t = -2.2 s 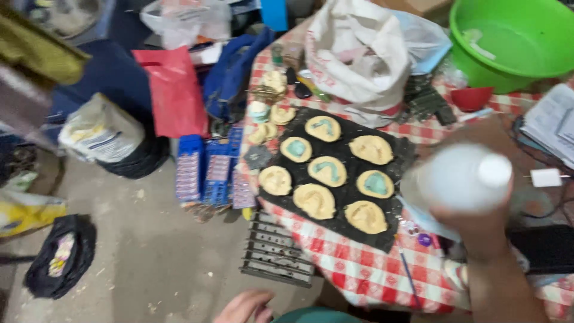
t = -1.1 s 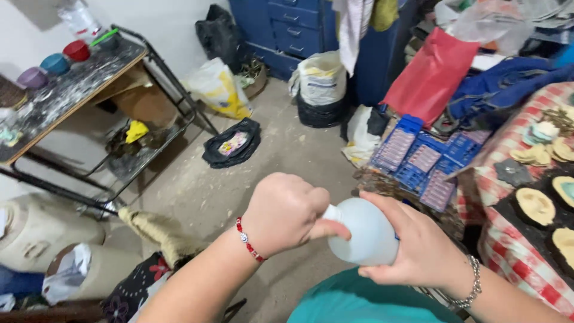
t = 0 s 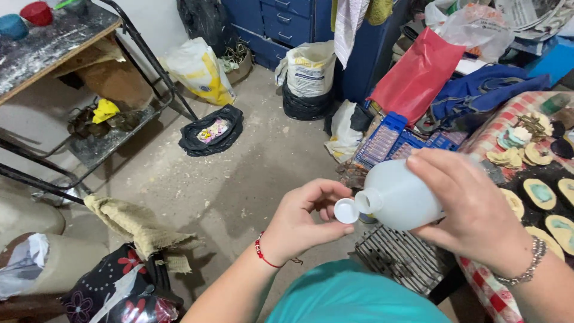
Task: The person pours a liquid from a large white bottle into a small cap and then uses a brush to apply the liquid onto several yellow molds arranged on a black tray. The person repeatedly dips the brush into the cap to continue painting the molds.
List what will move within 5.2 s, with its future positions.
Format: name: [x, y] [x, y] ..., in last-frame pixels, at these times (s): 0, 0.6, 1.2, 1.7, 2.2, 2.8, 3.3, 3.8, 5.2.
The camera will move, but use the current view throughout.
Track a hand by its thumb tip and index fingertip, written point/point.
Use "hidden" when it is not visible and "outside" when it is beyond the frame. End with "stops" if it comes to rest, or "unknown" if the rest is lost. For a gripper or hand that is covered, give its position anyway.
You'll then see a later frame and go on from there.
large white plastic bottle: [414, 192] [458, 172] [467, 167] [471, 172] [426, 215] outside outside outside outside
small white bottle cap: [346, 211] [358, 212] [360, 210] [370, 211] [387, 217] [374, 245] [422, 269] [482, 301] outside
left hand: [353, 229]/[349, 196] [361, 230]/[361, 198] [364, 229]/[364, 196] [374, 231]/[373, 196] [389, 236]/[392, 206] [379, 239]/[386, 243] unknown
right hand: [403, 224]/[410, 161] [428, 196]/[422, 162] [433, 193]/[425, 161] [441, 194]/[440, 161] [429, 243]/[456, 185] outside outside outside outside

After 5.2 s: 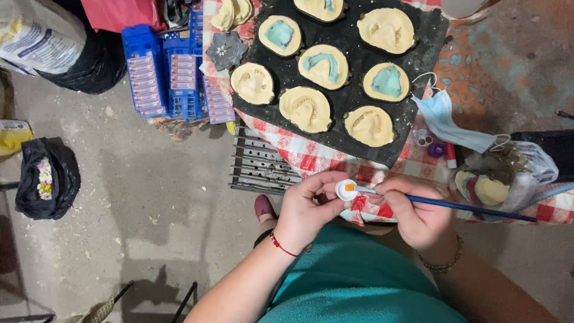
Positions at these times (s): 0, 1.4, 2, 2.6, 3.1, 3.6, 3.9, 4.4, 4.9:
small white bottle cap: [347, 189] [343, 208] [342, 214] [345, 216] [346, 215] [339, 181] stops
blue-handled paintbrush: [439, 204] [404, 123] [405, 97] [404, 89] [451, 119] [414, 139] [405, 137] stops
left hand: [356, 205]/[350, 178] [348, 222]/[343, 198] [347, 227]/[343, 204] [349, 229]/[346, 208] [350, 229]/[348, 208] [340, 191]/[338, 174] [336, 189]/[338, 171] stops
right hand: [390, 189]/[380, 188] [381, 125]/[374, 130] [374, 110]/[366, 113] [378, 97]/[370, 98] [455, 105]/[444, 92] [392, 131]/[385, 129] [384, 128]/[377, 128] stops

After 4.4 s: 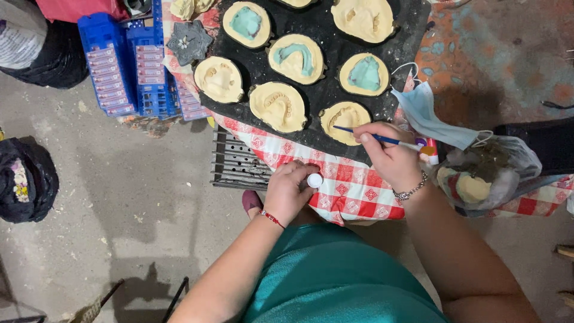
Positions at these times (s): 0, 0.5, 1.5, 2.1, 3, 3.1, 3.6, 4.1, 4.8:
blue-handled paintbrush: [383, 138] [381, 137] [380, 138] [377, 139] [380, 136] [379, 136] [379, 137] [380, 135] [422, 191]
left hand: [315, 191]/[317, 171] [315, 190]/[317, 171] [315, 191]/[316, 171] [315, 191]/[317, 171] [314, 191]/[317, 172] [314, 191]/[317, 172] [315, 191]/[316, 171] [315, 190]/[317, 171] [325, 185]/[320, 162]
right hand: [363, 131]/[355, 133] [359, 129]/[353, 131] [358, 129]/[352, 131] [354, 129]/[348, 131] [358, 126]/[352, 129] [356, 127]/[350, 130] [355, 128]/[349, 131] [356, 128]/[349, 128] [395, 182]/[390, 164]

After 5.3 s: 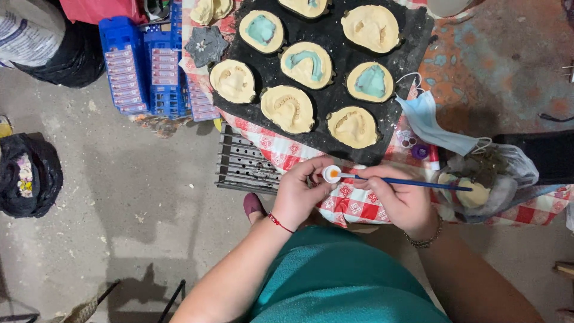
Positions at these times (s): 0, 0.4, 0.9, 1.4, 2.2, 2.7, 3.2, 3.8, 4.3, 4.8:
small white bottle cap: [332, 174] [327, 174] [333, 188] [339, 195] [341, 199] [342, 201] [342, 203] [342, 202] [344, 200] [342, 192]
blue-handled paintbrush: [401, 181] [395, 146] [387, 126] [391, 119] [394, 120] [383, 124] [396, 88] [420, 89] [402, 133] [393, 170]
left hand: [338, 187]/[333, 164] [335, 187]/[331, 166] [339, 201]/[336, 180] [343, 207]/[342, 186] [346, 213]/[346, 191] [346, 214]/[346, 192] [345, 216]/[346, 194] [347, 216]/[347, 194] [348, 214]/[348, 191] [344, 204]/[343, 182]
right hand: [370, 178]/[359, 172] [374, 145]/[366, 139] [363, 123]/[357, 121] [368, 117]/[362, 114] [370, 114]/[364, 111] [366, 117]/[360, 114] [374, 93]/[371, 94] [397, 94]/[390, 97] [389, 123]/[381, 121] [378, 156]/[373, 154]

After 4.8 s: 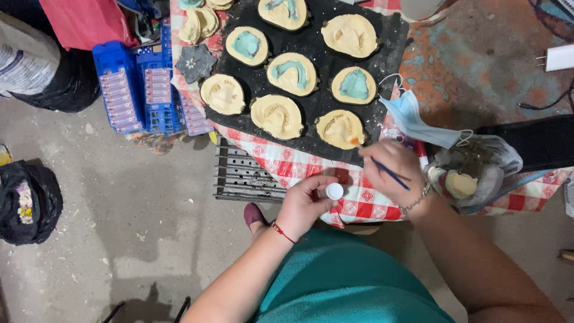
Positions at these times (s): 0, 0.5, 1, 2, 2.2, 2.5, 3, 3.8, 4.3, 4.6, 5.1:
small white bottle cap: [335, 191] [328, 174] [333, 172] [332, 187] [332, 188] [332, 190] [334, 193] [332, 197] [332, 196] [333, 196] [329, 183]
blue-handled paintbrush: [381, 166] [390, 179] [378, 196] [388, 129] [383, 123] [394, 88] [379, 95] [383, 82] [384, 72] [404, 81] [403, 120]
left hand: [338, 203]/[335, 182] [335, 185]/[330, 166] [340, 185]/[336, 162] [336, 198]/[333, 178] [336, 200]/[333, 180] [336, 203]/[333, 184] [338, 205]/[336, 186] [337, 209]/[336, 190] [337, 210]/[335, 190] [339, 208]/[335, 188] [333, 195]/[330, 175]
right hand: [366, 153]/[361, 152] [371, 166]/[365, 163] [356, 186]/[348, 183] [364, 137]/[362, 139] [366, 132]/[366, 136] [374, 102]/[371, 110] [368, 99]/[365, 104] [359, 88]/[356, 93] [362, 82]/[360, 88] [379, 88]/[374, 95] [383, 118]/[378, 121]

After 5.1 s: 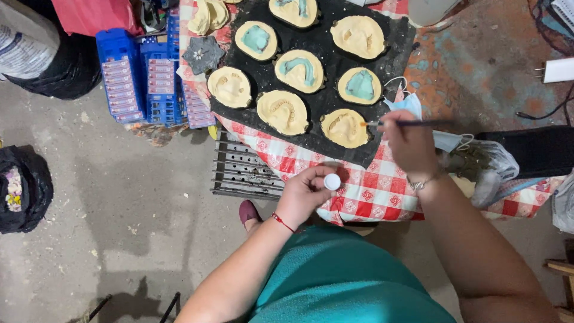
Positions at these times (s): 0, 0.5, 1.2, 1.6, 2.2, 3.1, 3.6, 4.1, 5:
blue-handled paintbrush: [408, 123] [380, 200] [375, 117] [378, 116] [357, 114] [354, 114] [372, 119] [378, 124] [382, 130]
right hand: [388, 120]/[383, 123] [358, 192]/[349, 188] [357, 116]/[355, 119] [357, 117]/[357, 124] [345, 118]/[346, 121] [339, 118]/[339, 123] [351, 120]/[345, 123] [358, 121]/[352, 122] [359, 118]/[354, 119]

